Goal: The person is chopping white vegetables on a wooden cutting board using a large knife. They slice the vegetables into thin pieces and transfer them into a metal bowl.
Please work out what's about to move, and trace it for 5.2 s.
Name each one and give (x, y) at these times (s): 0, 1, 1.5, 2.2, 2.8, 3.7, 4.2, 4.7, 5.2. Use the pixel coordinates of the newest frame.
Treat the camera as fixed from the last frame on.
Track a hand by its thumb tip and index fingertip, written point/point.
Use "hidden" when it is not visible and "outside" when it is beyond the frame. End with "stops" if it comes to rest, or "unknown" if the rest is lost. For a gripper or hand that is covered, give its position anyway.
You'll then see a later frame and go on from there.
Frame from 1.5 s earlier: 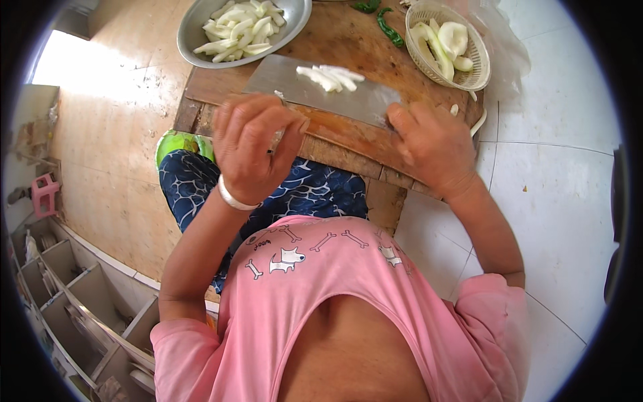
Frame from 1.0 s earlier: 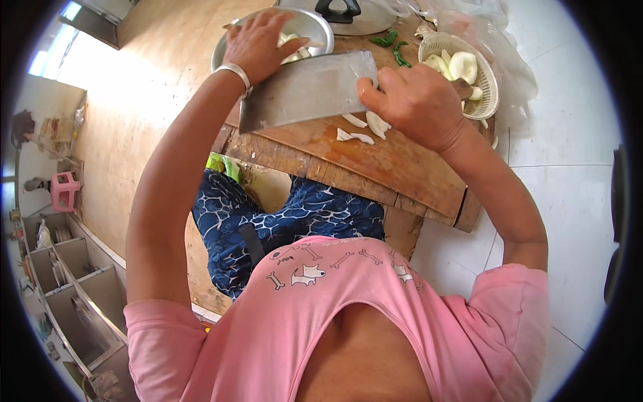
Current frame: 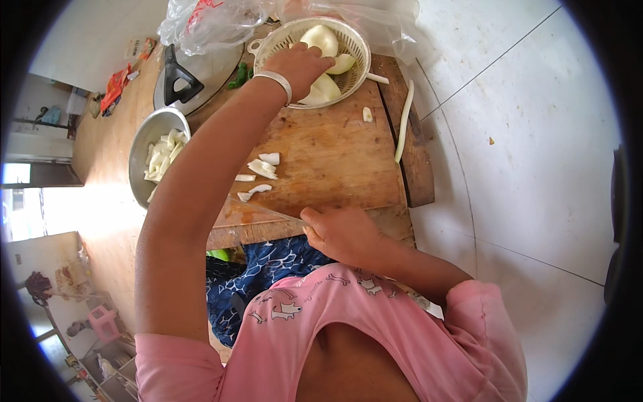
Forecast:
large cleaver with wooden handle: (284, 215) (291, 218) (286, 213) (277, 211) (277, 168) (262, 181) (257, 176) stops
rounded white vegetable chunk: (320, 41) (331, 43) (332, 44) (313, 39) (227, 196) (244, 192) stops
left hand: (299, 74)/(328, 63) (324, 65)/(326, 47) (326, 64)/(326, 50) (301, 65)/(304, 34) (240, 211)/(221, 189) (258, 203)/(248, 177) stops
right hand: (307, 231)/(311, 222) (310, 230)/(316, 224) (312, 224)/(315, 219) (311, 229)/(314, 220) (314, 184)/(321, 172) (313, 201)/(315, 189) (301, 199)/(310, 190) (299, 200)/(307, 190) (293, 193)/(302, 185)

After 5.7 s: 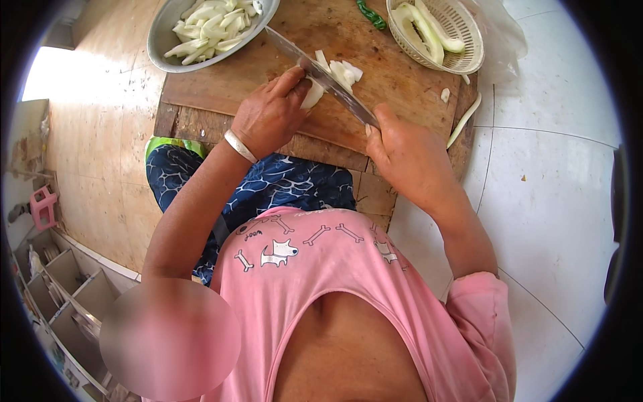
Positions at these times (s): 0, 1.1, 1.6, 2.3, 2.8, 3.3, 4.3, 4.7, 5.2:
large cleaver with wooden handle: (330, 82) (320, 86) (319, 78) (326, 78) (317, 81) (318, 83) (313, 84) (312, 86) (309, 90)
left hand: (304, 112)/(307, 82) (303, 111)/(306, 94) (305, 113)/(305, 97) (311, 107)/(312, 93) (311, 108)/(311, 95) (310, 108)/(310, 96) stops
right hand: (372, 130)/(383, 127) (362, 129)/(371, 123) (362, 128)/(371, 122) (362, 122)/(369, 116) (357, 121)/(364, 116) (359, 126)/(367, 118) (351, 124)/(357, 117) (354, 129)/(360, 121) (356, 130)/(359, 122)

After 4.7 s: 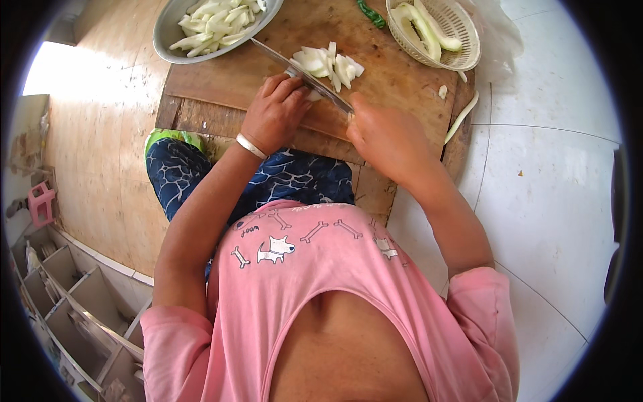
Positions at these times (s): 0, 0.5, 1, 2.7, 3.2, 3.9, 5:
left hand: (305, 104)/(307, 90) (303, 106)/(307, 92) (300, 108)/(304, 93) (295, 103)/(300, 88) stops

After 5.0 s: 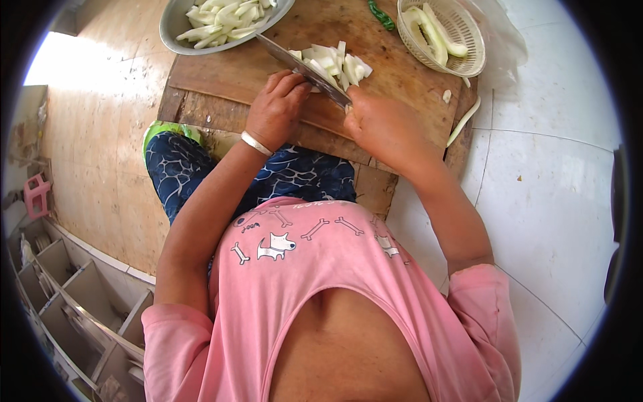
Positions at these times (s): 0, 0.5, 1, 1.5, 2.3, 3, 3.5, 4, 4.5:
large cleaver with wooden handle: (311, 75) (312, 79) (317, 75) (310, 79) (311, 77) (309, 79) (306, 83) (302, 79) (304, 33)
bunch of white vegetable slices: (318, 65) (318, 65) (318, 65) (318, 65) (318, 65) (318, 65) (318, 65) (318, 65) (296, 26)
left hand: (301, 99)/(309, 86) (298, 99)/(307, 84) (297, 101)/(307, 86) (296, 102)/(305, 87) (292, 101)/(303, 86) (287, 102)/(297, 85) (286, 103)/(295, 89) (287, 101)/(296, 86) (291, 67)/(287, 32)
right hand: (353, 114)/(357, 109) (358, 118)/(361, 113) (355, 113)/(359, 109) (351, 114)/(354, 106) (351, 114)/(353, 110) (350, 115)/(351, 109) (351, 119)/(353, 113) (346, 116)/(348, 109) (365, 56)/(362, 49)

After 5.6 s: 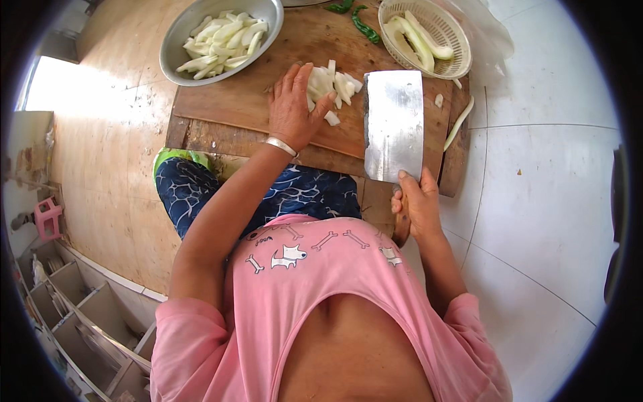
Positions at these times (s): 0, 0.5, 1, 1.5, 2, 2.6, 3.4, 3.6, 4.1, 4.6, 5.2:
large cleaver with wooden handle: (394, 134) (352, 125) (342, 96) (288, 55) (302, 93) (381, 116) (373, 133) (369, 134) (368, 134) (375, 131) (354, 97)
long white vegetable wedge: (417, 42) (417, 42) (417, 42) (417, 42) (417, 42) (417, 42) (417, 42) (419, 59) (427, 16) (302, 107) (304, 102)
pile of white vegetable slices: (332, 88) (340, 79) (338, 47) (231, 27) hidden hidden hidden hidden hidden hidden hidden
left hand: (331, 96)/(313, 66) (350, 93)/(332, 66) (347, 62)/(328, 33) (235, 9)/(215, 6) (316, 12)/outside (325, 63)/(336, 50) (371, 26)/(384, 14) (411, 48)/(427, 49) (415, 11)/(430, 1) (301, 98)/(305, 74) (324, 109)/(320, 89)
right hand: (400, 170)/(402, 170) (348, 152)/(349, 150) (337, 133)/(335, 134) (293, 75)/(294, 77) (306, 119)/(304, 117) (382, 159)/(381, 155) (377, 169)/(374, 165) (374, 172)/(371, 168) (374, 169)/(370, 165) (383, 166)/(380, 160) (376, 146)/(383, 141)

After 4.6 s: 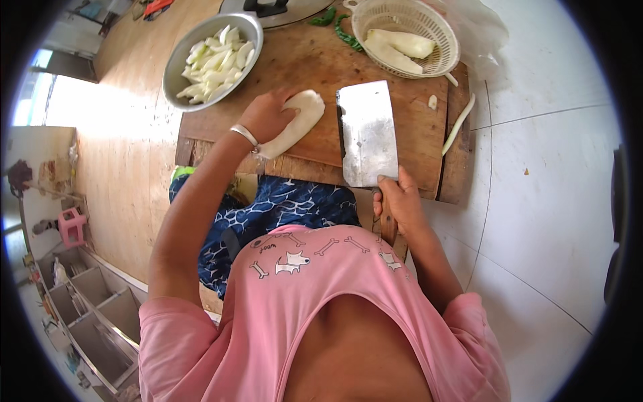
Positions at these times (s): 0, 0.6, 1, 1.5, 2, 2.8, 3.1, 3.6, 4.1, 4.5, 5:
large cleaver with wooden handle: (369, 141) (336, 109) (332, 109) (330, 101) (319, 105) (319, 101) (315, 108) (316, 101) (314, 105) (309, 110) (304, 109)
left hand: (293, 114)/(297, 90) (314, 123)/(310, 104) (315, 125)/(317, 101) (315, 124)/(318, 105) (316, 124)/(318, 106) (316, 124)/(315, 108) (314, 126)/(313, 111) (308, 129)/(310, 113) stops
right hand: (378, 176)/(376, 170) (362, 156)/(369, 150) (364, 154)/(372, 150) (360, 139)/(368, 135) (355, 145)/(361, 137) (354, 139)/(362, 135) (358, 146)/(365, 140) (354, 144)/(361, 138) (350, 144)/(357, 139) stops

